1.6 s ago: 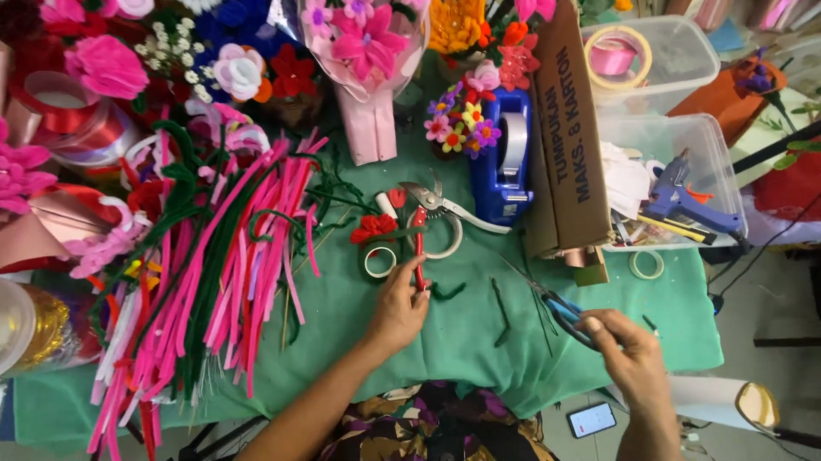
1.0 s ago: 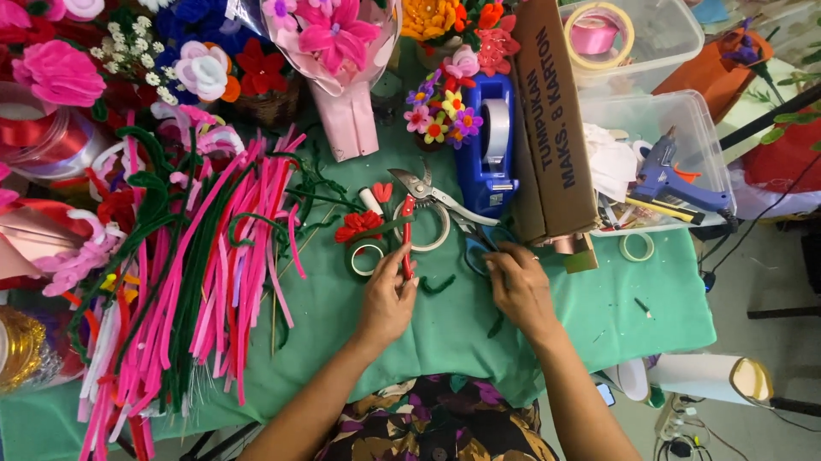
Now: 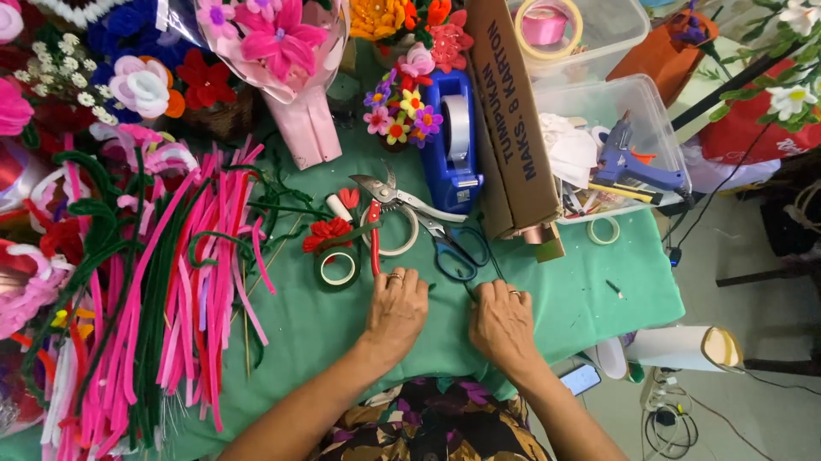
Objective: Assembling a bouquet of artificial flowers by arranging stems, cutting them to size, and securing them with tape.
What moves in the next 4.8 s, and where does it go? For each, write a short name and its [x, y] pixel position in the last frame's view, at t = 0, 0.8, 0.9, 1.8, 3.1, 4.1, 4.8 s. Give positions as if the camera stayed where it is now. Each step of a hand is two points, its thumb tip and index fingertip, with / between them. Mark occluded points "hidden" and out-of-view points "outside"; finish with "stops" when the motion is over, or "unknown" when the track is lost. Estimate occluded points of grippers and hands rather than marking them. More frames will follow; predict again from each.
short curved green pipe cleaner: [430, 286] [461, 273] [462, 273] [460, 282] [459, 278] [458, 277] [507, 269]
short straight green pipe cleaner: [471, 293] [476, 294] [476, 296] [449, 296] [442, 295] [432, 297] [506, 284]
thin green floral wires: [496, 265] [496, 265] [496, 265] [499, 260] [503, 259] [491, 257] [522, 265]
left hand: [418, 285]/[418, 294] [456, 279]/[451, 284] [455, 278]/[452, 285] [457, 286]/[455, 291] [458, 284]/[455, 288] [460, 282]/[455, 286] [497, 281]/[493, 286]
right hand: [473, 309]/[483, 303] [490, 322]/[495, 312] [491, 323]/[495, 315] [497, 284]/[511, 273] [513, 274]/[522, 275] [515, 286]/[519, 286] [531, 289]/[543, 297]

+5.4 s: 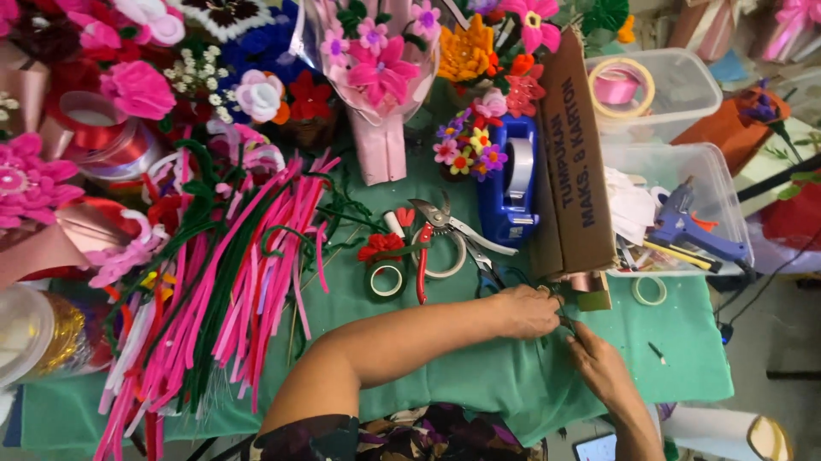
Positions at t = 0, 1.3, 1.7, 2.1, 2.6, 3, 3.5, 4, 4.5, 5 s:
small bunch of pink pipe cleaners: hidden hidden hidden hidden hidden [226, 170] [391, 263] [432, 245] [446, 235] [480, 204]
short curved green pipe cleaner: [559, 305] [341, 201] [339, 199] hidden hidden hidden hidden hidden hidden hidden
short straight green pipe cleaner: [561, 318] [352, 212] [351, 211] hidden hidden hidden hidden hidden hidden hidden
thin green floral wires: [568, 323] [563, 322] [388, 217] hidden hidden hidden hidden hidden hidden hidden
left hand: [544, 320]/[544, 320] [347, 211]/[339, 204] [334, 227]/[330, 214] [319, 241]/[319, 226] [243, 233]/[237, 231] [218, 206]/[213, 202] [337, 233]/[323, 230] [292, 232]/[300, 217] [277, 196]/[293, 193] [416, 229]/[431, 240]
right hand: [568, 340]/[564, 333] [567, 337]/[551, 323] [396, 243]/[388, 224] [352, 255]/[344, 219] [368, 273]/[353, 248] [375, 278]/[363, 258] [387, 281]/[379, 293] [430, 266]/[413, 277] [434, 257]/[418, 257] [470, 218]/[454, 209]

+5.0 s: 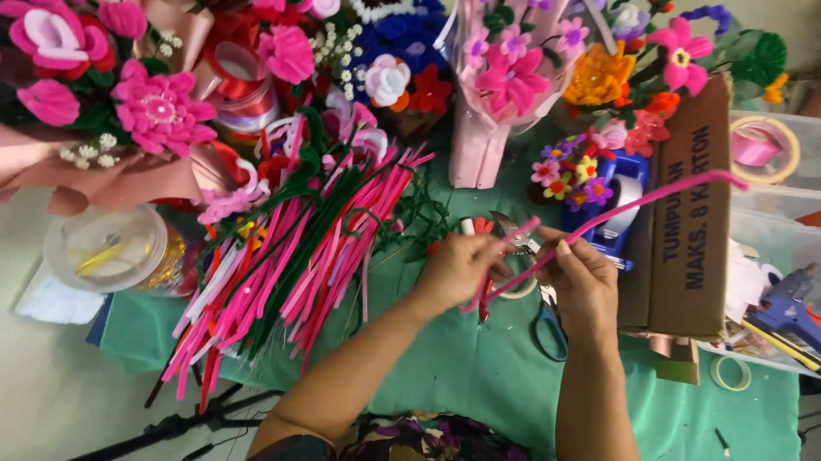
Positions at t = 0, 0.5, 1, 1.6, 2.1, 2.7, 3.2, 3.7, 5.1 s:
blue-handled scissors: [549, 320] [549, 320] [549, 320] [549, 320] [549, 320] [549, 320] [549, 320] [549, 320] [607, 396]
small bunch of pink pipe cleaners: [577, 234] [556, 225] [586, 180] [598, 169] [603, 196] [534, 248] [549, 233] [557, 220] [543, 200]
left hand: [504, 243]/[514, 257] [527, 269]/[525, 267] [546, 209]/[558, 204] [545, 222]/[553, 212] [543, 245]/[549, 246] [546, 243]/[554, 248] [543, 230]/[552, 243] [544, 239]/[546, 254] [531, 215]/[513, 238]
right hand: [560, 245]/[544, 232] [541, 242]/[530, 243] [571, 191]/[558, 177] [561, 190]/[553, 176] [589, 198]/[586, 174] [584, 210]/[565, 208] [593, 202]/[571, 198] [593, 202]/[583, 176] [620, 433]/[629, 447]

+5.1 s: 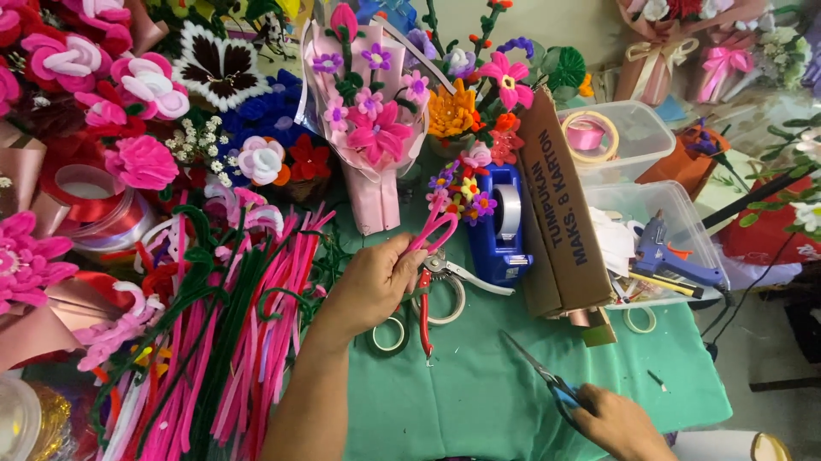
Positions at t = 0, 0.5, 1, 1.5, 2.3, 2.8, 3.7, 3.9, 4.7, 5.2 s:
blue-handled scissors: [552, 382] [500, 335] [498, 327] [504, 299] [507, 284] [540, 351] [491, 317] [480, 307] [516, 323] [516, 323]
small bunch of pink pipe cleaners: [430, 234] [444, 247] [441, 243] [467, 265] [483, 270] [447, 244] [365, 250] [364, 251] [378, 257] [416, 268]
left hand: [424, 251]/[416, 275] [437, 265]/[427, 278] [431, 261]/[423, 268] [457, 283]/[450, 283] [461, 288]/[456, 295] [438, 264]/[432, 264] [371, 256]/[383, 255] [373, 257]/[382, 253] [391, 268]/[392, 262] [415, 290]/[412, 274]
right hand: [575, 410]/[585, 420] [537, 359]/[485, 387] [535, 343]/[476, 375] [542, 319]/[473, 343] [538, 304]/[481, 334] [541, 376]/[532, 365] [498, 326]/[508, 318] [465, 298]/[470, 289] [462, 294]/[448, 270] [435, 288]/[424, 275]

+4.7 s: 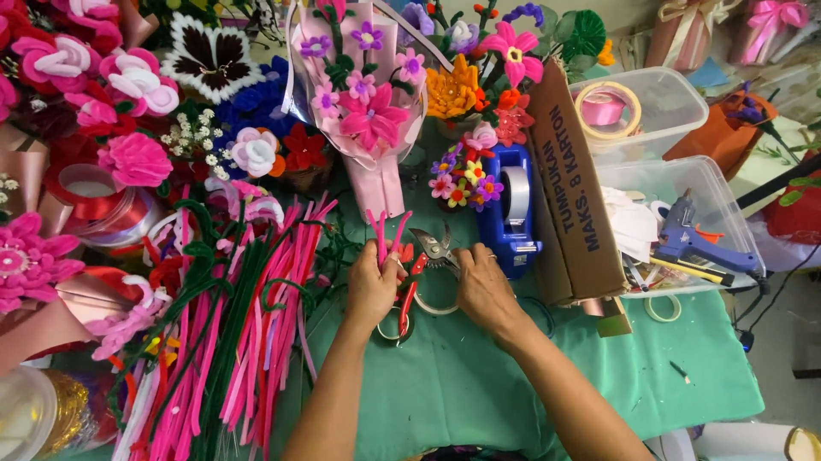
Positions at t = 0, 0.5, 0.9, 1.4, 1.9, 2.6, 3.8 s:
red and white pruning shears: [434, 259] [429, 266] [422, 273] stops
small bunch of pink pipe cleaners: [384, 243] [422, 254] [498, 279] [543, 340] [536, 343] [611, 358] [752, 371]
left hand: [397, 254]/[398, 248] [421, 276]/[418, 260] [483, 305]/[471, 292] [435, 234]/[448, 238] [429, 232]/[443, 232] [565, 361]/[563, 349] [498, 409]/[507, 395]
right hand: [472, 279]/[457, 254] [439, 274]/[429, 261] [498, 276]/[479, 283] [561, 325]/[545, 327] [552, 331]/[535, 331] [589, 355]/[586, 359] [759, 340]/[751, 336]

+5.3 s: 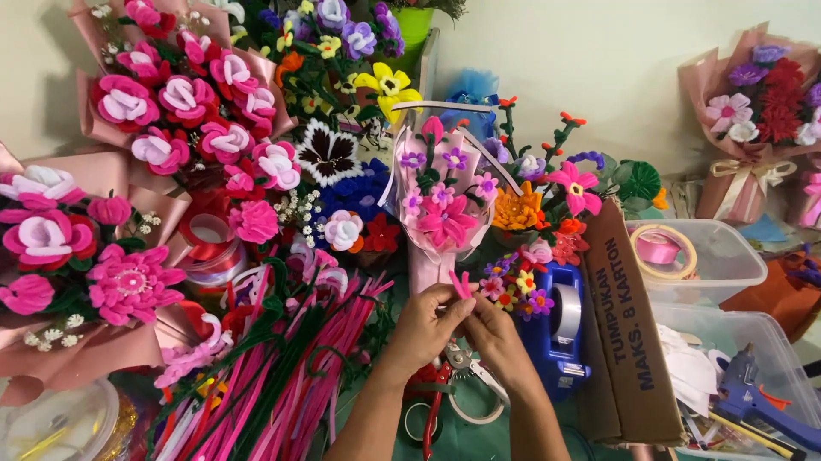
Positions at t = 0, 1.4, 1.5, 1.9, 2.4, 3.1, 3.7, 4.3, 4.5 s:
small bunch of pink pipe cleaners: [462, 292] [431, 305] [434, 302] [454, 290] [460, 296] [434, 316] [427, 322] stops
left hand: [472, 299]/[479, 289] [441, 282]/[447, 285] [443, 283]/[451, 281] [461, 290]/[470, 273] [464, 305]/[470, 294] [424, 316]/[432, 322] [414, 317]/[420, 307] [424, 324]/[422, 305] [432, 330]/[432, 316]
right hand: [460, 307]/[450, 314] [480, 266]/[478, 243] [473, 293]/[465, 276] [453, 314]/[466, 335] [462, 326]/[465, 338] [450, 334]/[451, 342] [446, 339]/[444, 335] [451, 329]/[446, 335] [448, 332]/[442, 335]

